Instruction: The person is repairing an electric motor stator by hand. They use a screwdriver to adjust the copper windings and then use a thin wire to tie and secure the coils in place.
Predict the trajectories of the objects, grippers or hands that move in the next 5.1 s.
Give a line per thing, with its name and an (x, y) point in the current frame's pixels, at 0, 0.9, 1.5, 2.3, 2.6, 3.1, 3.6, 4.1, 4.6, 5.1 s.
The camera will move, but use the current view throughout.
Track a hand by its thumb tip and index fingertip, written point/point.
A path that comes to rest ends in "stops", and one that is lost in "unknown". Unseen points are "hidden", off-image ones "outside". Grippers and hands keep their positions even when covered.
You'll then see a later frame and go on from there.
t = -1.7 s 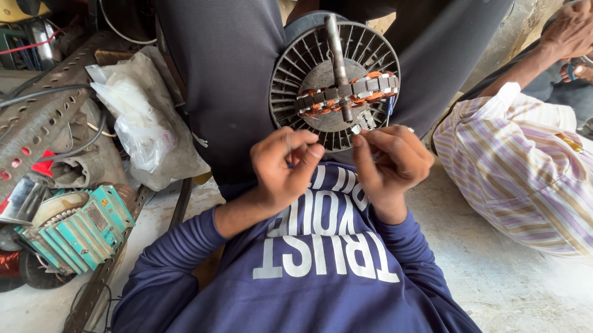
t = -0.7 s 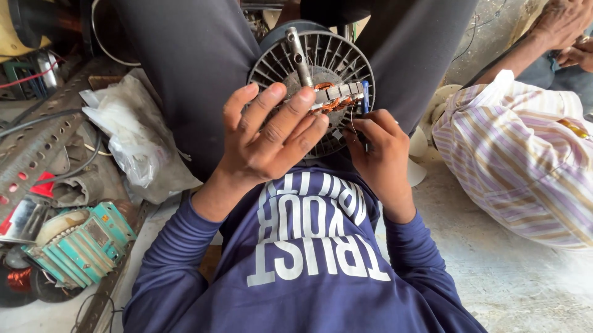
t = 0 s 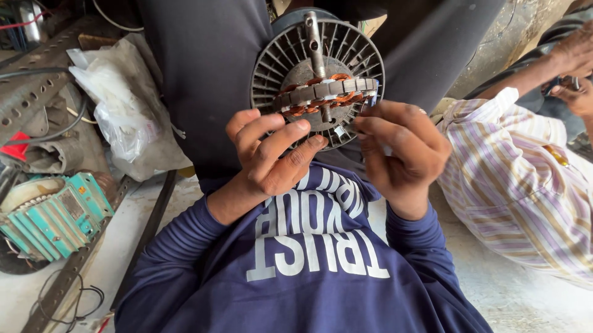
motor stator with copper windings and steel shaft: (325, 93) (330, 93) (333, 91) (339, 87) (342, 87) (345, 92) (349, 91) (347, 92) (340, 90) (331, 86)
left hand: (319, 140)/(320, 136) (321, 146)/(301, 151) (318, 140)/(295, 154) (321, 143)/(297, 155) (323, 143)/(297, 155) (323, 147)/(297, 156) (325, 148)/(298, 157) (324, 149)/(296, 158) (323, 145)/(299, 158) (333, 152)/(316, 164)
right hand: (362, 124)/(365, 123) (347, 120)/(348, 119) (340, 129)/(337, 128) (342, 133)/(338, 128) (346, 119)/(345, 114) (340, 134)/(341, 133) (341, 135)/(344, 137) (340, 133)/(344, 135) (352, 136)/(353, 137) (348, 140)/(326, 112)

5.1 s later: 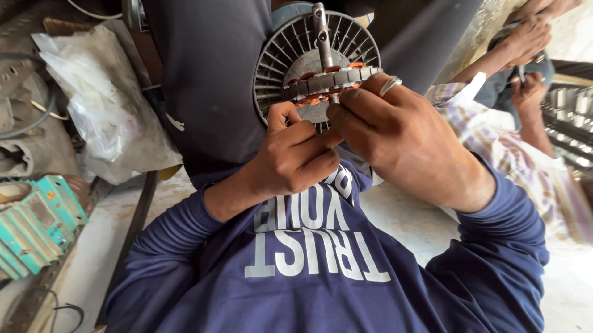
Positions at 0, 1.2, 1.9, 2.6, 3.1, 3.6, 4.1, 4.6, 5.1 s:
motor stator with copper windings and steel shaft: (331, 83) (343, 88) (329, 95) (335, 92) (327, 97) stops
left hand: (334, 147)/(318, 160) (331, 148)/(315, 168) (341, 149)/(340, 129) (334, 145)/(331, 140) (340, 133)/(341, 129) (347, 130)/(346, 128) (349, 127)/(348, 122) (358, 130)/(363, 122) (346, 120)/(350, 122)
right hand: (352, 134)/(331, 108) (376, 137)/(379, 124) (357, 130)/(369, 128) (333, 147)/(347, 123) (361, 128)/(369, 127) (362, 120)/(369, 119) (363, 118)/(371, 118) (367, 119)/(374, 119) (369, 121)/(376, 119)

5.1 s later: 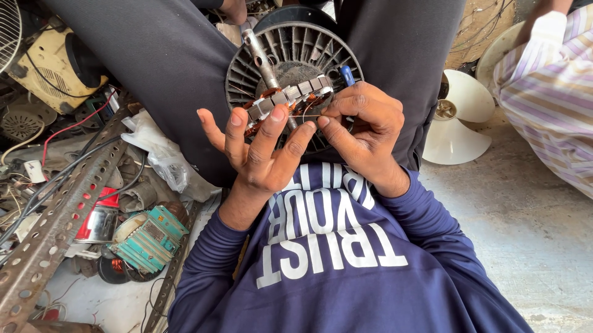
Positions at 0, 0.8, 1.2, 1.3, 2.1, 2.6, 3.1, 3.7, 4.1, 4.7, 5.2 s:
motor stator with copper windings and steel shaft: (284, 101) (288, 100) (289, 100) (291, 100) (292, 100) (294, 99) (299, 95) (306, 96) (296, 100) stops
left hand: (307, 121)/(311, 122) (298, 117)/(295, 117) (301, 116)/(297, 116) (302, 116)/(298, 116) (302, 119)/(297, 116) (304, 116)/(302, 116) (309, 100)/(313, 102) (321, 102)/(320, 104) (300, 132)/(311, 131) (309, 122)/(311, 115) (307, 121)/(307, 122)
right hand: (324, 117)/(327, 114) (326, 116)/(332, 115) (325, 116)/(331, 116) (325, 115)/(329, 115) (329, 112)/(334, 114) (328, 111)/(333, 113) (308, 127)/(317, 122) (303, 139)/(311, 126) (331, 140)/(340, 123) (327, 112)/(332, 100) (330, 111)/(335, 105)

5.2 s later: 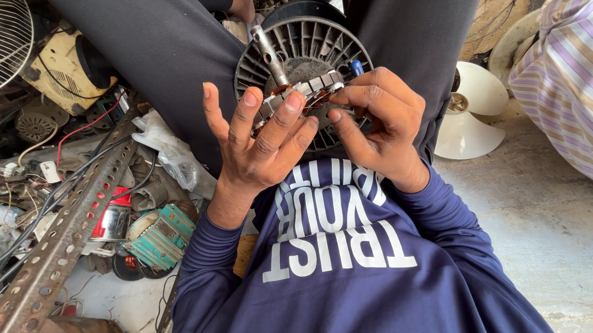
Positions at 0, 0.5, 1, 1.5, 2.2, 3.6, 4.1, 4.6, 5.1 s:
motor stator with copper windings and steel shaft: (296, 96) (296, 96) (297, 96) (294, 96) (292, 102) (279, 126) (277, 94) stops
left hand: (308, 117)/(309, 117) (311, 116)/(312, 120) (310, 119)/(312, 126) (309, 154)/(273, 119) (245, 121)/(251, 48) (252, 128)/(269, 61) (24, 71)/(88, 41) (17, 24)/outside (31, 29)/(68, 6)
right hand: (331, 105)/(336, 99) (325, 106)/(333, 104) (333, 102)/(339, 100) (338, 115)/(340, 105) (392, 103)/(392, 96) (399, 99)/(405, 95) outside outside outside

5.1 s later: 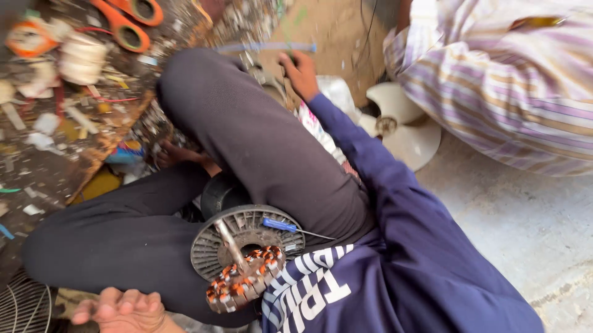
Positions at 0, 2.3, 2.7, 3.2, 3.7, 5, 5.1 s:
thin grey cable with white plug: hidden outside (338, 297) (329, 143) (266, 27) (169, 82) (162, 86)
left hand: (72, 332)/(89, 305) outside (319, 294)/(320, 285) (208, 165)/(202, 152) unknown
right hand: (278, 50)/(279, 58) outside (353, 296)/(341, 275) (357, 69)/(385, 52) outside outside outside

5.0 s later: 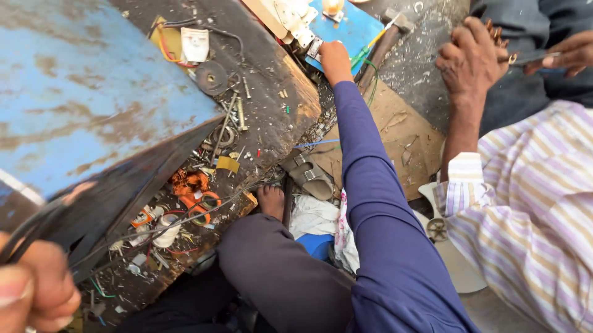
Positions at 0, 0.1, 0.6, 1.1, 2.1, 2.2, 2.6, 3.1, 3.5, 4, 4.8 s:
thin grey cable with white plug: (190, 220) (184, 224) (216, 319) outside outside outside outside outside outside outside outside
left hand: (78, 195)/(83, 173) (76, 192)/(82, 169) outside outside outside outside outside outside outside outside outside
right hand: (321, 47)/(320, 49) (317, 45)/(316, 48) (332, 173)/(338, 168) outside outside outside outside outside outside outside outside

